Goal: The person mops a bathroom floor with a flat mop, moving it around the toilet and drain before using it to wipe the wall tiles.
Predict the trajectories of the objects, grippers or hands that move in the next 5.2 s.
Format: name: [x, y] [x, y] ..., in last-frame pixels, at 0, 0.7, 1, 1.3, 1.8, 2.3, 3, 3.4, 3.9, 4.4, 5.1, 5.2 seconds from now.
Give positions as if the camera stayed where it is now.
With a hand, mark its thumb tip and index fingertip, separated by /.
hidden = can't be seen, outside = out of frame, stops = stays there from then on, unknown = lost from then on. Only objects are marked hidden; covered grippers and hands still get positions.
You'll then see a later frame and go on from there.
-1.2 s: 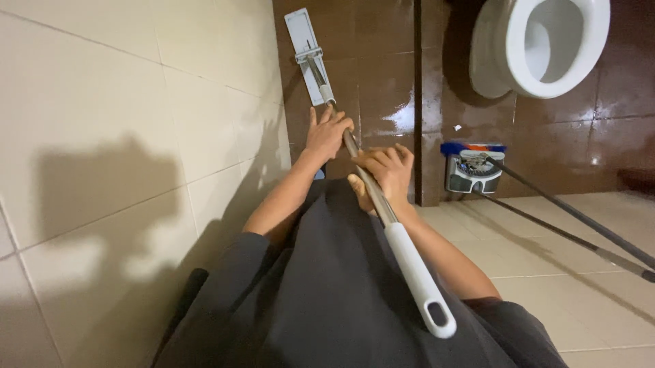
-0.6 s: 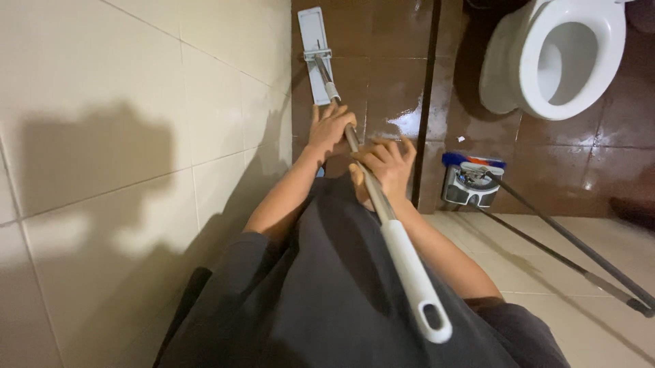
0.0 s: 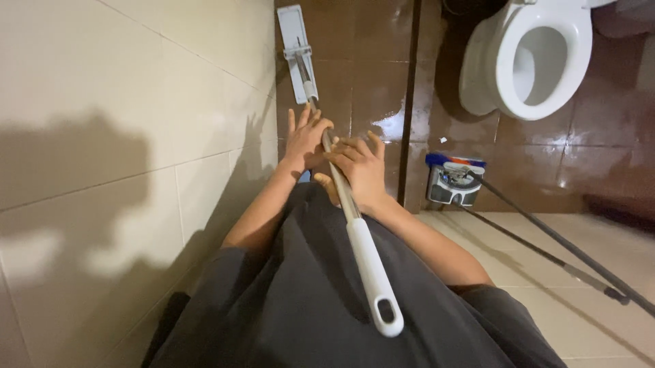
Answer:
flat mop with metal pole and white grip: [330, 143] [322, 135] [323, 133] [322, 143] [324, 136] [324, 133] [327, 132] [325, 127] [322, 123] [325, 126] [324, 145] [325, 148]
left hand: [337, 138]/[330, 126] [328, 129]/[328, 120] [328, 130]/[327, 122] [329, 138]/[327, 133] [325, 128]/[325, 126] [324, 129]/[324, 122] [330, 135]/[331, 119] [330, 124]/[328, 112] [323, 126]/[324, 110] [316, 123]/[326, 106] [329, 143]/[327, 132] [324, 144]/[328, 135]
right hand: [317, 178]/[325, 156] [317, 164]/[319, 147] [311, 170]/[320, 148] [311, 177]/[319, 157] [318, 161]/[317, 153] [319, 157]/[317, 148] [314, 165]/[322, 148] [317, 149]/[320, 139] [314, 149]/[315, 138] [314, 160]/[323, 142] [314, 178]/[325, 163] [314, 183]/[326, 166]

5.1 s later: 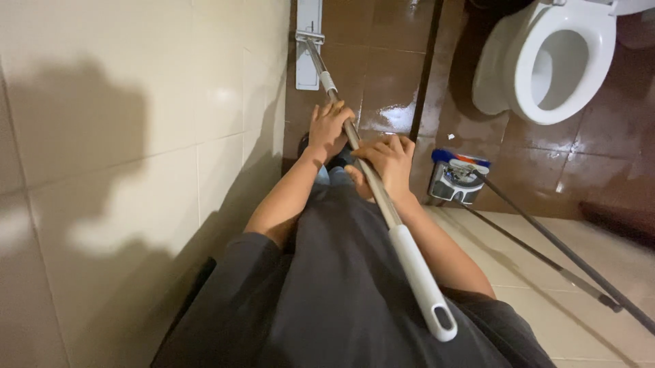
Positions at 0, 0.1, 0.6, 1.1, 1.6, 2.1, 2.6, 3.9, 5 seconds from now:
flat mop with metal pole and white grip: [351, 133] [352, 136] [351, 151] [347, 147] [345, 147] [346, 146] [345, 145] outside outside
left hand: [352, 131]/[351, 119] [347, 131]/[352, 123] [349, 143]/[354, 136] [345, 140]/[348, 133] [344, 138]/[346, 134] [345, 137]/[347, 131] [345, 138]/[347, 132] outside outside
right hand: [344, 168]/[356, 153] [344, 173]/[356, 157] [347, 179]/[352, 171] [337, 178]/[345, 168] [342, 170]/[343, 164] [340, 170]/[346, 164] [342, 166]/[343, 163] outside outside

